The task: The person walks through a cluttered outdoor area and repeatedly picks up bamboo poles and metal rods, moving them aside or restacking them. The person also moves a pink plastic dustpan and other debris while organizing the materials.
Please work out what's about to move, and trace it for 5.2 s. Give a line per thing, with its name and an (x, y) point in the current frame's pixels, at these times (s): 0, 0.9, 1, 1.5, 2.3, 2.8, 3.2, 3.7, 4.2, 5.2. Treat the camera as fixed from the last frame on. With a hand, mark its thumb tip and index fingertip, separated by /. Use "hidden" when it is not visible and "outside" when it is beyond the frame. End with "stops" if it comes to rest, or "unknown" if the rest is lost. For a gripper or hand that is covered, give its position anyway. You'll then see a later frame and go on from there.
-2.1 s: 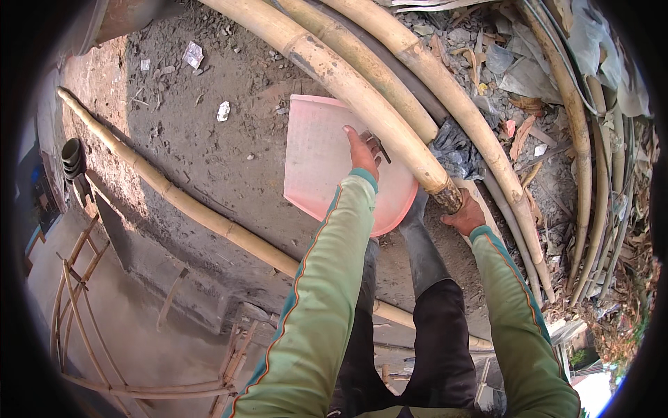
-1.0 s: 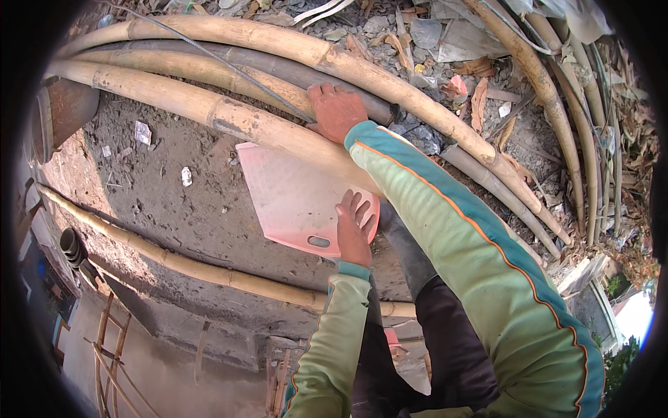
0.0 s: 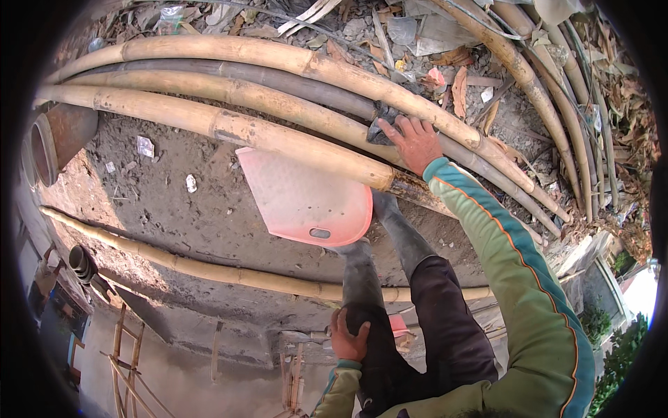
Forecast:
pale bamboo pole: (329, 71) (339, 75) (330, 81) (353, 117) (370, 110) stops
crumpled black plastic bag: (384, 127) (384, 127) (384, 127) (384, 127) (487, 92) (543, 211) hidden hidden hidden hidden
left hand: (368, 325)/(346, 310) (391, 272)/(374, 247) (408, 222)/(393, 199) (411, 148)/(405, 147) (426, 167)/(407, 160) (311, 353)/(287, 337) (321, 343)/(291, 323) (364, 357)/(345, 332) (318, 346)/(304, 331) (411, 359)/(392, 343)
right hand: (400, 138)/(396, 122) (459, 148)/(461, 124) (464, 157)/(465, 131) (464, 193)/(467, 163) (516, 117)/(515, 124) (590, 223)/(586, 231) unknown

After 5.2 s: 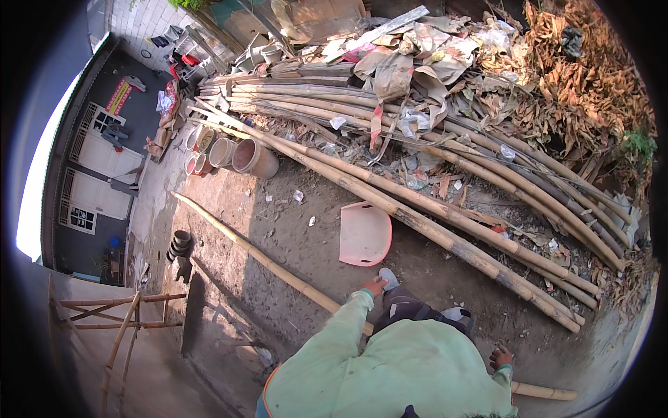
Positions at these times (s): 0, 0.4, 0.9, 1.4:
left hand: (386, 280)/(379, 278) (397, 299)/(392, 302) (431, 235)/(427, 236) (400, 283)/(396, 289)
right hand: (496, 348)/(497, 345) (508, 353)/(510, 350) (533, 310)/(533, 306) (533, 231)/(533, 228)

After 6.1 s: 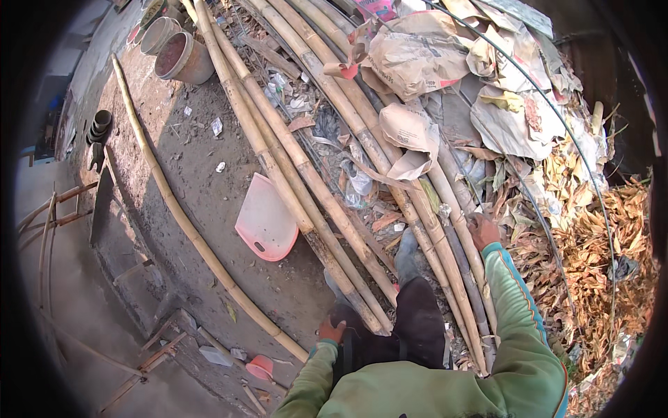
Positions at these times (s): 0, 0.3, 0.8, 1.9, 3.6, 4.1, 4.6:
long thin metal rod: hidden hidden (321, 159) (299, 149) (401, 296) (500, 278) hidden
left hand: (344, 323)/(327, 313) (340, 314)/(318, 302) (322, 300)/(302, 283) (315, 296)/(297, 278) (373, 238)/(387, 261) (552, 256)/(541, 303) unknown
right hand: (473, 224)/(477, 217) (419, 240)/(421, 234) (339, 188)/(343, 178) (327, 188)/(332, 187) (465, 401)/(479, 395) (510, 386)/(522, 383) unknown

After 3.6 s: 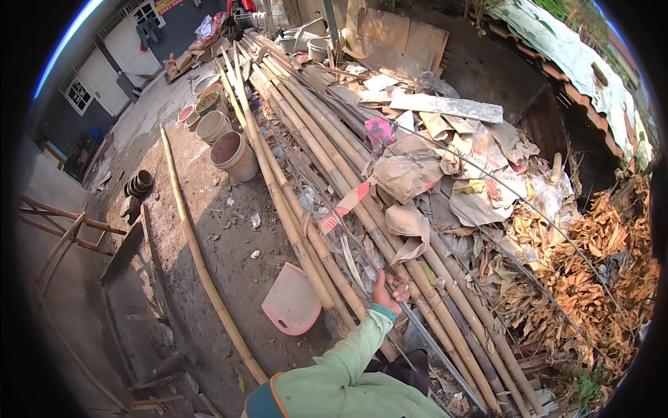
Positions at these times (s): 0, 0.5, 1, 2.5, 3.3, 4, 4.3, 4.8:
long thin metal rod: (402, 305) (458, 271) hidden hidden hidden hidden hidden hidden
left hand: (381, 270)/(391, 282) (462, 231)/(469, 255) (548, 162)/(529, 152) (282, 392)/(284, 384) outside outside outside outside
right hand: outside/(495, 413) (526, 399)/(538, 394) unknown

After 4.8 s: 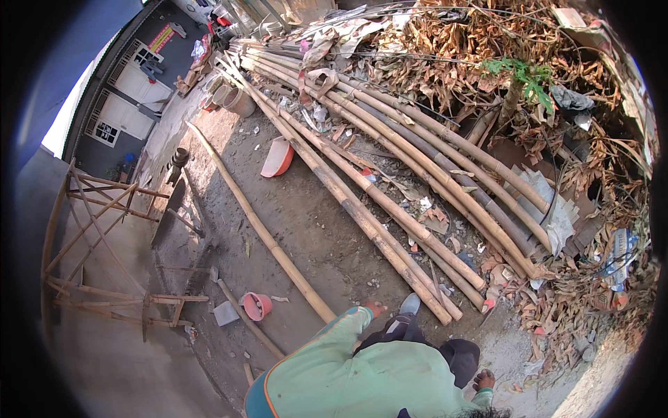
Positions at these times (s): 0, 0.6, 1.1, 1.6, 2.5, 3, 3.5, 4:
mottled pale bamboo pole: (402, 155) (402, 155) (402, 155) (457, 220) (366, 225) (348, 221) (260, 261) (350, 236)
left hand: (385, 309)/(376, 305) (457, 385)/(434, 373) (474, 382)/(452, 365) (468, 378)/(453, 362) (435, 329)/(442, 329) (426, 340)/(431, 339) outside/(339, 409) (426, 347)/(413, 346)
right hand: (482, 371)/(483, 368) (523, 302)/(529, 293) (521, 282)/(523, 281) (520, 283)/(517, 285) (462, 366)/(460, 361) (454, 367)/(449, 367) outside (438, 374)/(445, 358)

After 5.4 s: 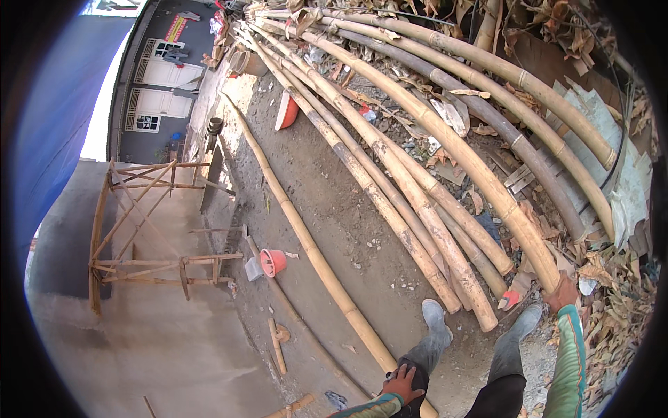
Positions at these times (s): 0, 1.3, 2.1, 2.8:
smooth tan bamboo pole: (454, 144) (219, 148) (359, 155) (359, 155)
left hand: (422, 391)/(412, 367) (235, 322)/(275, 328) (391, 374)/(386, 357) (377, 348)/(382, 336)
right hand: (548, 299)/(564, 275) outside (487, 387)/(500, 372) outside

